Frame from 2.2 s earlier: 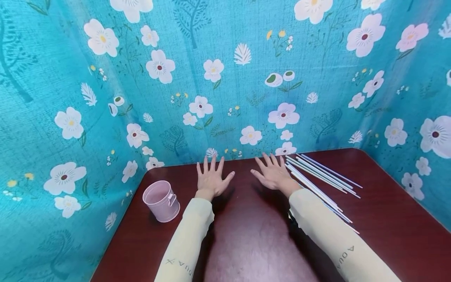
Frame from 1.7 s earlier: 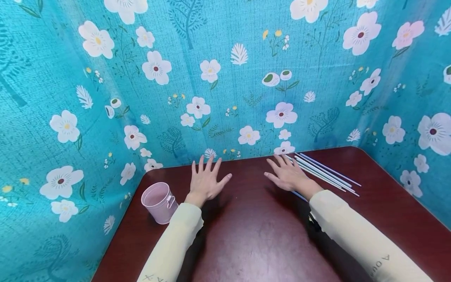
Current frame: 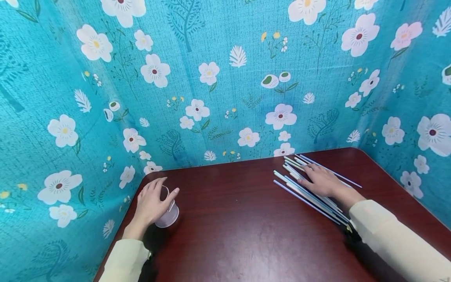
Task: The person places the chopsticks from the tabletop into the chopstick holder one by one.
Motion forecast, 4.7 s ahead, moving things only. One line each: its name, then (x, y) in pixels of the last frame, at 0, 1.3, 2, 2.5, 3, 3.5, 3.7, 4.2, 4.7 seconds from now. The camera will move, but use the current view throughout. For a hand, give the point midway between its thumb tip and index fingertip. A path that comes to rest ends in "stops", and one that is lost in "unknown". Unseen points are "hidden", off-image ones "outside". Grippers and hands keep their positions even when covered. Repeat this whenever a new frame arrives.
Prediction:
pink bucket-shaped chopstick holder: (165, 211) (160, 206) (165, 207) (165, 206) (171, 205) (175, 204) (176, 204) (179, 204) (182, 204)
left hand: (174, 185) (159, 199) (166, 202) (167, 202) (173, 201) (177, 200) unknown
right hand: (305, 174) (314, 182) (315, 179) (315, 178) (313, 177) (314, 177) (314, 177) (316, 179) (316, 181)

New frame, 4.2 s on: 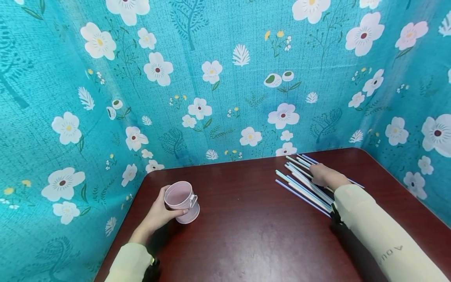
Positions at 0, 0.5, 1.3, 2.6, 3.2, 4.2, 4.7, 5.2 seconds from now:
pink bucket-shaped chopstick holder: (182, 202) (185, 202) (191, 201) (207, 197) (218, 195) (227, 194) (233, 193) (238, 193)
pale green chopstick: hidden hidden (323, 173) (320, 173) (318, 168) (312, 161) (306, 159) (299, 156)
left hand: (184, 199) (187, 198) (194, 198) (210, 194) (220, 192) (231, 190) (236, 190) (241, 189)
right hand: (318, 179) (318, 181) (322, 182) (320, 172) (318, 165) (313, 159) (308, 157) (301, 154)

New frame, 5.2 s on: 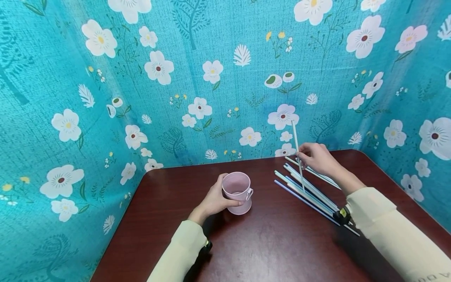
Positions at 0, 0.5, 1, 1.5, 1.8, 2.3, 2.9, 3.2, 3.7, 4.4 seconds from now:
pink bucket-shaped chopstick holder: (237, 193) (243, 193) (250, 193) (254, 194) (256, 194) (258, 194) stops
pale green chopstick: (298, 157) (289, 153) (280, 151) (273, 146) (269, 143) (266, 144) (270, 150) (271, 155) (271, 160) (269, 164)
left hand: (241, 189) (247, 189) (253, 189) (257, 189) (259, 189) (262, 190) stops
right hand: (301, 155) (291, 153) (282, 151) (275, 147) (271, 144) (269, 144) (272, 148) (273, 153) (273, 159) (272, 164)

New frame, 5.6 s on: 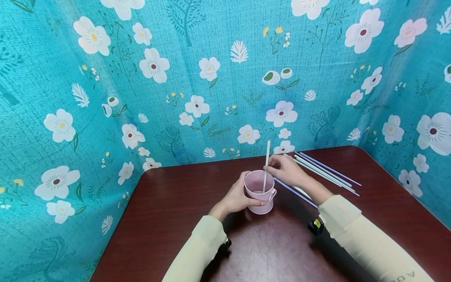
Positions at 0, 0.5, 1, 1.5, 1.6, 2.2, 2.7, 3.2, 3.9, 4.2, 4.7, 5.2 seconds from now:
right hand: (269, 169) (274, 163) (284, 158) (290, 158) (291, 158) (303, 166) (306, 170) (309, 173) stops

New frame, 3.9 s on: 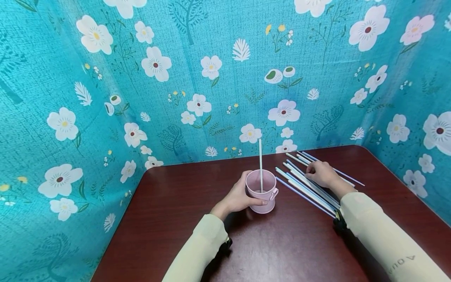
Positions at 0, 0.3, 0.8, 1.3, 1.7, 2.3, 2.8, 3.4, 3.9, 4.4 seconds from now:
right hand: (311, 175) (311, 175) (311, 174) (314, 176) (315, 177) (317, 178) (321, 181) (323, 184) (324, 185) (324, 181)

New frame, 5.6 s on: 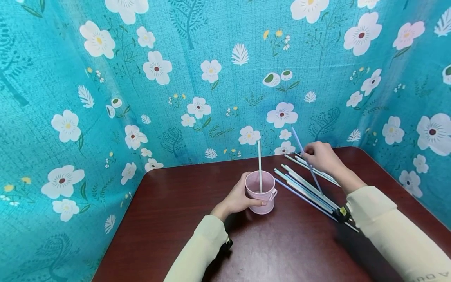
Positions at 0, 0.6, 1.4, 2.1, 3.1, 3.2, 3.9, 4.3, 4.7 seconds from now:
blue chopstick: (307, 161) (294, 147) (283, 140) (280, 145) (276, 154) (275, 156) (272, 161) (271, 164) (269, 166)
right hand: (306, 155) (295, 141) (285, 137) (283, 141) (280, 151) (279, 152) (276, 160) (276, 164) (274, 167)

